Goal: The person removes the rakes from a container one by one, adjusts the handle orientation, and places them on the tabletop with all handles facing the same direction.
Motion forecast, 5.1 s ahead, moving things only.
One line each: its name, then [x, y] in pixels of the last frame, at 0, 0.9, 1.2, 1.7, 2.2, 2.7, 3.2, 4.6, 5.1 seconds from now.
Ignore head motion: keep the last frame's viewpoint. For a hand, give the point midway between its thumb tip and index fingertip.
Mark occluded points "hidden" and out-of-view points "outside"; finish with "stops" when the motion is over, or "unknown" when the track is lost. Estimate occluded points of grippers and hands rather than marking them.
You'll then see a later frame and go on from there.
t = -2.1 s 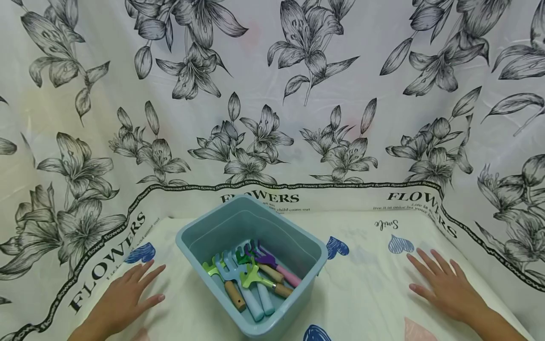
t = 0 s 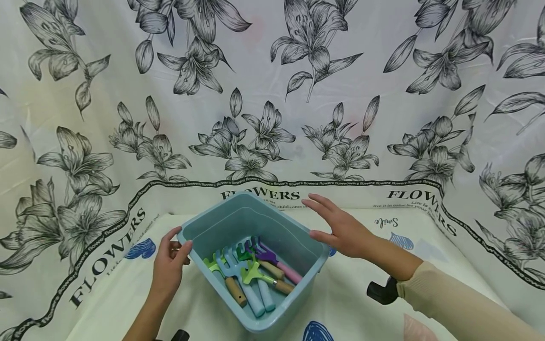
light green rake with wooden handle: [267, 278] [267, 278] [267, 278] [267, 278] [267, 278] [267, 278] [266, 278] [257, 289] [257, 279]
right hand: [300, 219] [259, 241] [246, 245] [234, 249] [248, 277] [253, 281] [260, 286] [255, 295] [257, 283]

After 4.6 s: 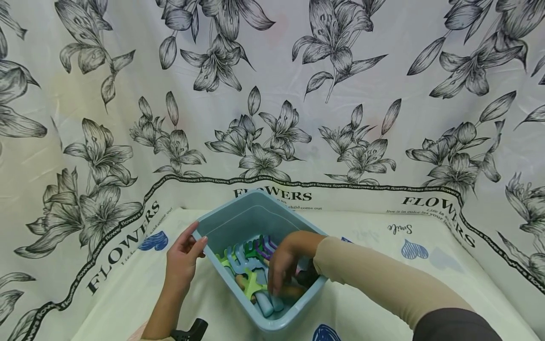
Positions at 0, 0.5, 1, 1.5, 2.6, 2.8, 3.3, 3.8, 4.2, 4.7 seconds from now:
light green rake with wooden handle: [269, 288] [270, 278] [266, 261] [282, 220] [346, 220] [348, 230] [345, 236] [341, 231] stops
right hand: [267, 294] [270, 282] [269, 262] [284, 228] [339, 225] [340, 233] [340, 242] [337, 238] [340, 234] [336, 200]

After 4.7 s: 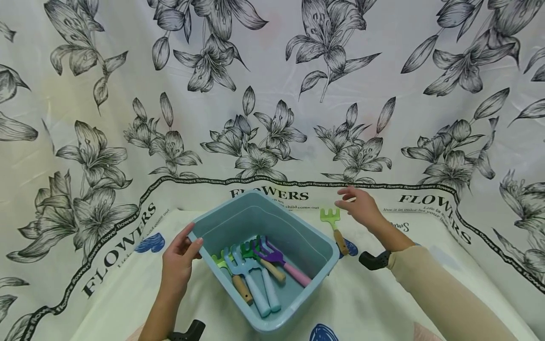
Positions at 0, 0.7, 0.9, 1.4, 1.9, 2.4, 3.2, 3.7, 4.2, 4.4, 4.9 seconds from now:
dark green rake with pale wooden handle: [261, 261] [261, 261] [261, 261] [261, 261] [261, 261] [261, 262] [255, 249] [259, 245] [260, 232] [270, 219] [291, 207]
right hand: [332, 199] [270, 202] [249, 211] [237, 239] [245, 261] [252, 272] [241, 253] [249, 232] [268, 217] [280, 211] [310, 202]

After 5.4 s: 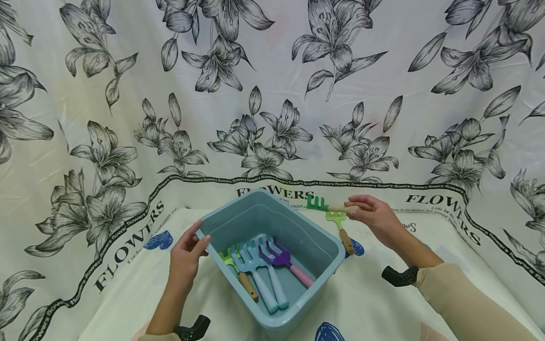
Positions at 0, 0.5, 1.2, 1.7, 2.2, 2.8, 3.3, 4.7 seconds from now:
dark green rake with pale wooden handle: [331, 207] [361, 221] [367, 229] [365, 227] stops
right hand: [344, 206] [365, 220] [367, 236] [364, 236] [364, 223] [327, 188] [277, 220] [269, 271]

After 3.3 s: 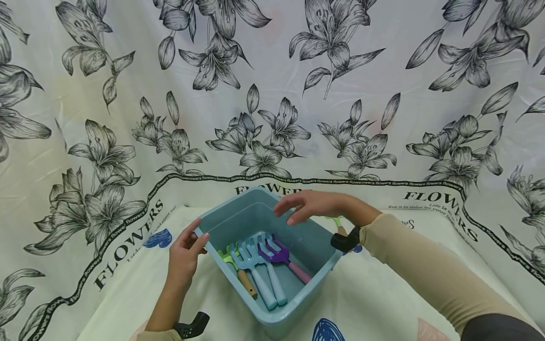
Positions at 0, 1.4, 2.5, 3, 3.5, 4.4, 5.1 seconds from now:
purple rake with pink handle: [288, 261] [288, 262] [282, 261] [279, 252] [275, 252] [297, 202] [345, 202]
right hand: [275, 218] [267, 269] [264, 265] [275, 252] [272, 248] [298, 206] [343, 206]

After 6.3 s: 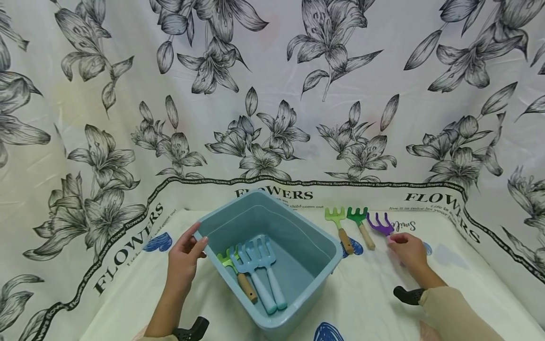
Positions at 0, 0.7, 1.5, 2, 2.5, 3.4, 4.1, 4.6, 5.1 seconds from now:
right hand: [386, 242] [387, 240] [369, 216] [336, 206] [292, 209] [244, 243] [251, 266] [253, 279] [251, 273]

